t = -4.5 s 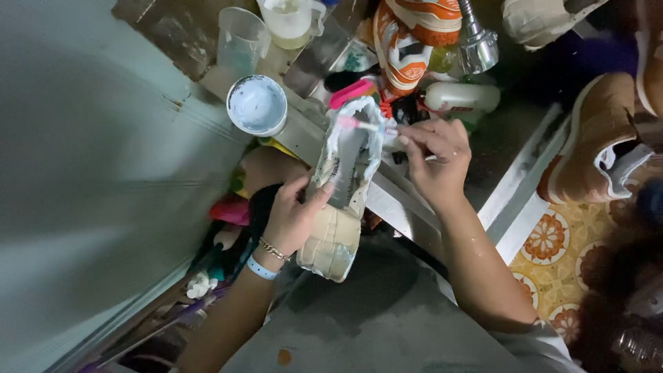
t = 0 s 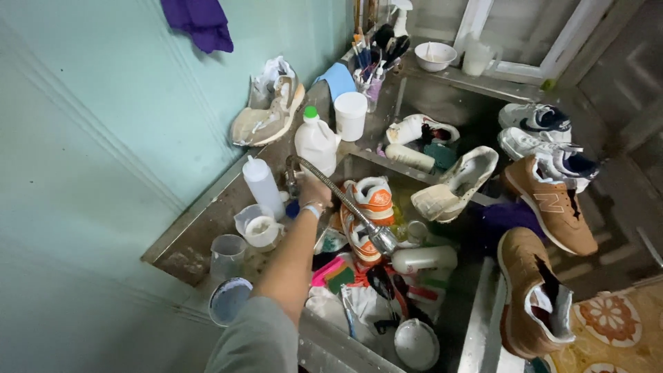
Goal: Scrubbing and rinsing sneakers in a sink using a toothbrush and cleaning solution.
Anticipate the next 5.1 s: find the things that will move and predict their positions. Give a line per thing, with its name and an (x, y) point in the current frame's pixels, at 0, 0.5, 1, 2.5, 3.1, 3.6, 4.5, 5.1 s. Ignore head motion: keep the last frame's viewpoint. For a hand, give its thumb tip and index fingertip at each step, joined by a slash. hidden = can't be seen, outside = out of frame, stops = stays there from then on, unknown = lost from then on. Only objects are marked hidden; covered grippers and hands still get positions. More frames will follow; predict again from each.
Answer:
tan New Balance sneaker: (532, 292) (532, 292) (532, 292) (532, 292) (574, 315) (512, 330) (293, 317) (300, 327)
chrome tap handle: (300, 186) (311, 199) (311, 199) (311, 199) (311, 199) (311, 199) hidden hidden
left hand: (328, 183)/(301, 173) (410, 265)/(412, 273) (415, 271)/(404, 279) (411, 283)/(407, 294) (397, 284)/(402, 288) (418, 287)/(421, 290) (291, 346)/(333, 334) (301, 368)/(314, 354)

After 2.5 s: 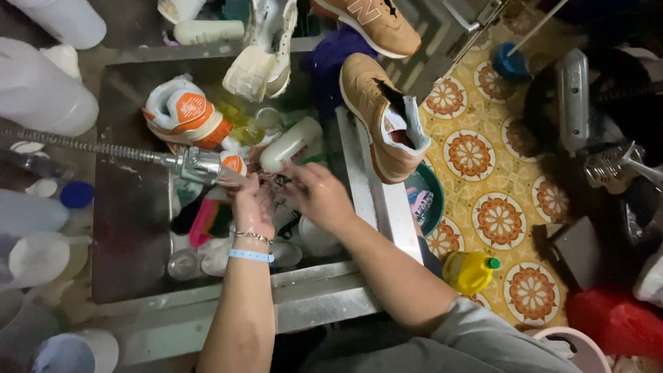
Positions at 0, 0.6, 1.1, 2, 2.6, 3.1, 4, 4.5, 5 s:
pink-headed toothbrush: hidden hidden hidden hidden hidden hidden (273, 243) (254, 253) (257, 268)
tan New Balance sneaker: (383, 116) (383, 113) (338, 162) (104, 320) (137, 311) (146, 304) (148, 314) (152, 308) (158, 303)
left hand: (254, 172)/(258, 185) (253, 179)/(262, 179) (269, 170)/(275, 170) (150, 331)/(195, 280) (188, 330)/(197, 306) (227, 310)/(226, 308) (166, 305)/(189, 278) (169, 303)/(177, 273) (173, 301)/(185, 276)
right hand: (288, 188)/(287, 170) (369, 150)/(413, 139) (372, 213)/(380, 177) (304, 204)/(289, 189) (286, 196)/(291, 192) (254, 229)/(266, 230) (283, 241)/(290, 230) (265, 250)/(279, 243) (264, 255)/(276, 250)

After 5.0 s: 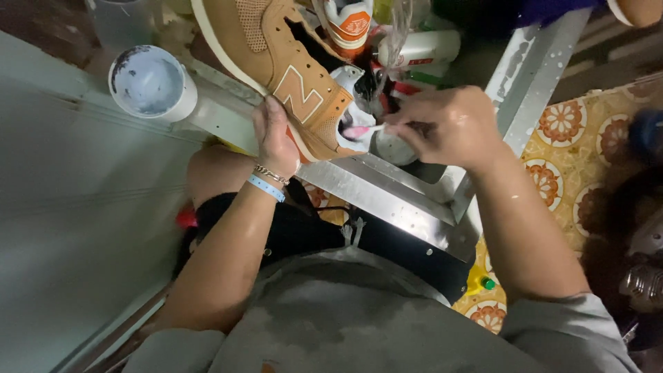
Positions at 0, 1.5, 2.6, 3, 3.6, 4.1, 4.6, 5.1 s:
pink-headed toothbrush: (373, 128) (392, 138) (374, 108) (374, 127) (390, 160) (393, 172) (403, 174) (403, 171)
tan New Balance sneaker: (288, 83) (284, 81) (286, 80) (286, 82) (306, 118) (291, 130) (284, 116) (286, 96)
left hand: (274, 102)/(290, 90) (277, 106)/(291, 89) (271, 104)/(294, 85) (272, 111)/(284, 90) (292, 130)/(272, 101) (298, 135)/(288, 111) (294, 147)/(288, 128) (298, 128)/(296, 111)
right hand: (391, 122)/(405, 125) (407, 138)/(422, 146) (399, 92)/(395, 96) (404, 109)/(404, 114) (410, 162)/(415, 165) (409, 178)/(415, 184) (414, 179)/(422, 187) (410, 179)/(416, 187)

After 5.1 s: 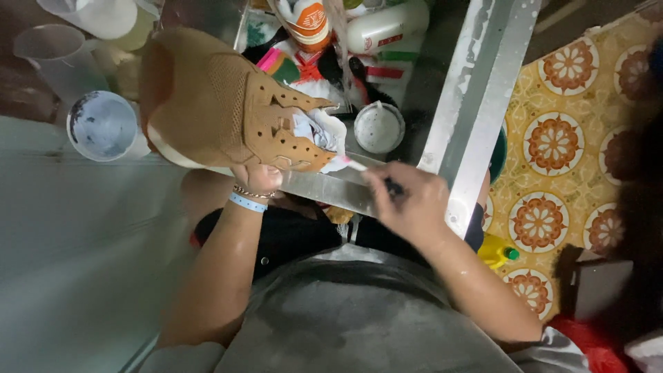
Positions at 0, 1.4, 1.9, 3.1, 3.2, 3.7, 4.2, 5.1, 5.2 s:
tan New Balance sneaker: (236, 109) (331, 58) (376, 13) (377, 46) (380, 45) (371, 42) (381, 44) (388, 30) (357, 45)
left hand: (257, 138)/(251, 121) (282, 57)/(292, 67) (310, 39)/(326, 38) (374, 11)/(356, 50) (372, 7)/(366, 46) (373, 13)/(359, 42) outside/(292, 2) (308, 30)/(296, 58) (329, 52)/(314, 69)
right hand: (367, 174)/(374, 180) (361, 31)/(333, 49) (370, 16)/(395, 6) (395, 27)/(397, 43) (401, 28)/(399, 44) (392, 15)/(387, 40) (381, 14)/(413, 35) (369, 34)/(427, 29) (352, 33)/(393, 31)

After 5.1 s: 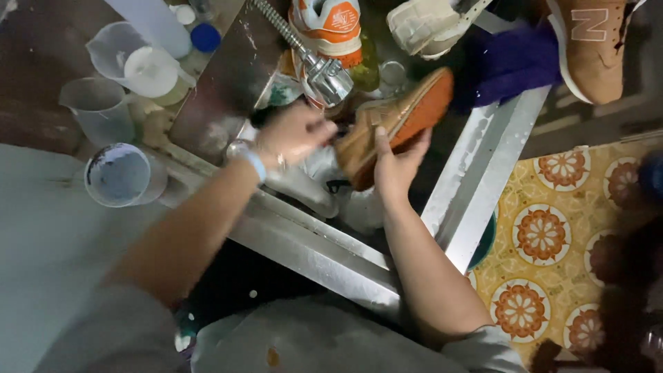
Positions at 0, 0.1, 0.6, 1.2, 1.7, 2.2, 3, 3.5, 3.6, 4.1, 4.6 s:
tan New Balance sneaker: (394, 126) (365, 136) (269, 154) (269, 153) (273, 155) (271, 158) (291, 177) (329, 210) (334, 206) (335, 215) (338, 211)
black scrubbing brush: hidden hidden hidden hidden hidden (390, 160) (394, 195) (366, 218) (344, 236) (371, 218) (354, 234)
left hand: (323, 116)/(309, 136) (339, 139)/(323, 148) (270, 171)/(262, 167) (266, 181)/(253, 176) (270, 181)/(256, 175) (284, 202)/(259, 175) (305, 235)/(285, 183) (337, 265)/(326, 196) (339, 269)/(335, 201) (341, 276)/(336, 205) (333, 278)/(331, 206)
right hand: (376, 129)/(428, 129) (362, 128)/(398, 126) (355, 134)/(356, 136) (362, 139)/(371, 133) (358, 133)/(365, 116) (402, 153)/(407, 148) (406, 231)/(407, 182) (369, 238)/(371, 225) (359, 247)/(362, 234) (374, 233)/(377, 223) (369, 239)/(371, 225)

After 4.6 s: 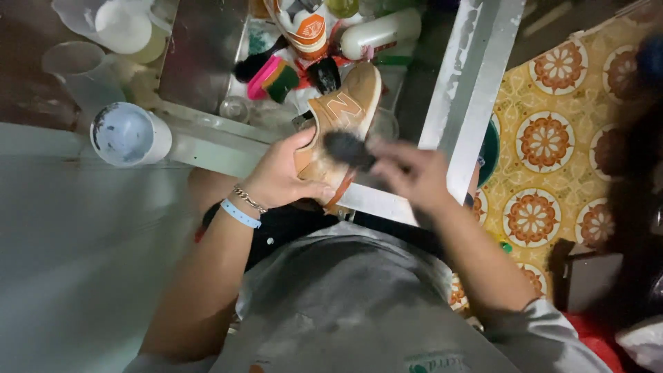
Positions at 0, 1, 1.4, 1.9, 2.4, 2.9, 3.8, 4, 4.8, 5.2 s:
tan New Balance sneaker: (338, 133) (344, 137) (343, 126) (336, 132) (340, 132) (351, 121) (341, 139) (337, 153) (281, 151) (275, 131)
black scrubbing brush: (357, 154) (375, 136) (355, 168) (371, 148) (374, 144) (352, 169) (345, 172) (348, 153) (383, 115) (403, 93)
left hand: (342, 199)/(330, 131) (340, 198)/(344, 141) (350, 197)/(334, 130) (348, 197)/(337, 130) (361, 204)/(339, 134) (364, 198)/(347, 149) (340, 236)/(323, 196) (332, 230)/(320, 201) (284, 176)/(255, 182) (275, 157)/(271, 166)
right hand: (374, 157)/(374, 142) (382, 159)/(382, 145) (374, 180)/(375, 164) (377, 167)/(377, 155) (384, 161)/(386, 146) (371, 171)/(371, 160) (364, 178)/(364, 168) (368, 178)/(367, 174) (382, 129)/(384, 134) (419, 118)/(418, 96)

